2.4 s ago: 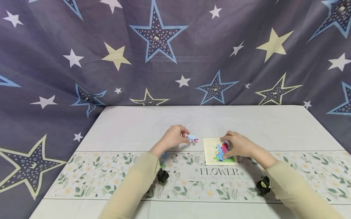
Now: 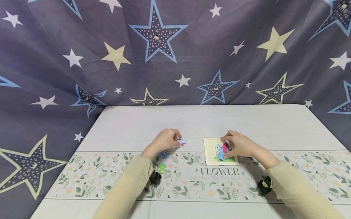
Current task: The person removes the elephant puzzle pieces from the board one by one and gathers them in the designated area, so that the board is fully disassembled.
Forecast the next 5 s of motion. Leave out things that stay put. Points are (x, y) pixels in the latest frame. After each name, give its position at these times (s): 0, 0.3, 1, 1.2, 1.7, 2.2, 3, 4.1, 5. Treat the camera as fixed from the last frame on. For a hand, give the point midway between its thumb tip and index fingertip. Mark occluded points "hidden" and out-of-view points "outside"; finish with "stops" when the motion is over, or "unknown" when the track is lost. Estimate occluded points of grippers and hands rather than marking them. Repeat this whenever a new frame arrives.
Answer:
puzzle piece with elephant eye: (219, 148) (219, 148) (219, 148) (219, 148) (219, 148) (219, 148) (219, 147) (219, 146) (201, 146)
left hand: (178, 141) (187, 142) (205, 147) (209, 147) (215, 149) (215, 149) (216, 148) (216, 146) (196, 141)

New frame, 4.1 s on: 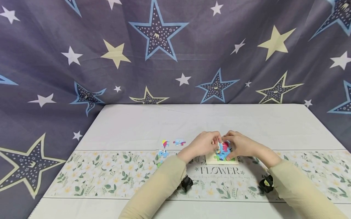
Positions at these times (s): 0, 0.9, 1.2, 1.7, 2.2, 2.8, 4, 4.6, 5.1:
puzzle piece with elephant eye: (219, 145) (201, 145) (194, 144) (184, 147) (181, 150) (179, 153) stops
left hand: (216, 145) (196, 140) (189, 140) (180, 142) (177, 146) (176, 148) (175, 149) (175, 149) (179, 147)

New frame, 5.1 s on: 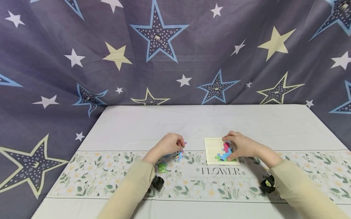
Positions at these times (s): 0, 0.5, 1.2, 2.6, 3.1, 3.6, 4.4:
left hand: (180, 148) (199, 150) (216, 155) (218, 157) (218, 155) (219, 153) (214, 151)

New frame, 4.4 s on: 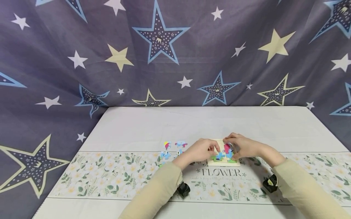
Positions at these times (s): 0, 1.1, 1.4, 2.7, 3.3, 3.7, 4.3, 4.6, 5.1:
blue and green puzzle piece: (218, 156) (197, 154) (190, 156) (179, 166) stops
left hand: (214, 152) (194, 150) (187, 151) (176, 162) (176, 163) (177, 162) (188, 157) (194, 155) (206, 151)

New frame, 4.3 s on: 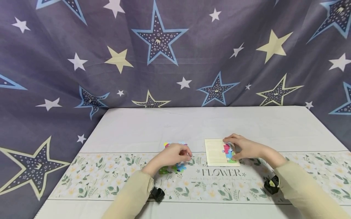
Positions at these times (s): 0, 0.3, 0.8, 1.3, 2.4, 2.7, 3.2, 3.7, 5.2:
left hand: (188, 157) (194, 156) (206, 151) (215, 148) (223, 144) (224, 144) (224, 144) (224, 144) (221, 141)

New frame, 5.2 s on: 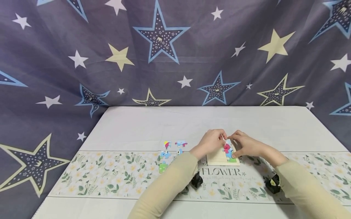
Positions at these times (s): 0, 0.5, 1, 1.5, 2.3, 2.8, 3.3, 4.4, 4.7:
white and pink corner puzzle piece: (228, 144) (220, 143) (210, 142) (202, 143) (196, 142) stops
left hand: (221, 140) (214, 139) (205, 138) (197, 137) (192, 137) (192, 138) (192, 138) (201, 141) (208, 142)

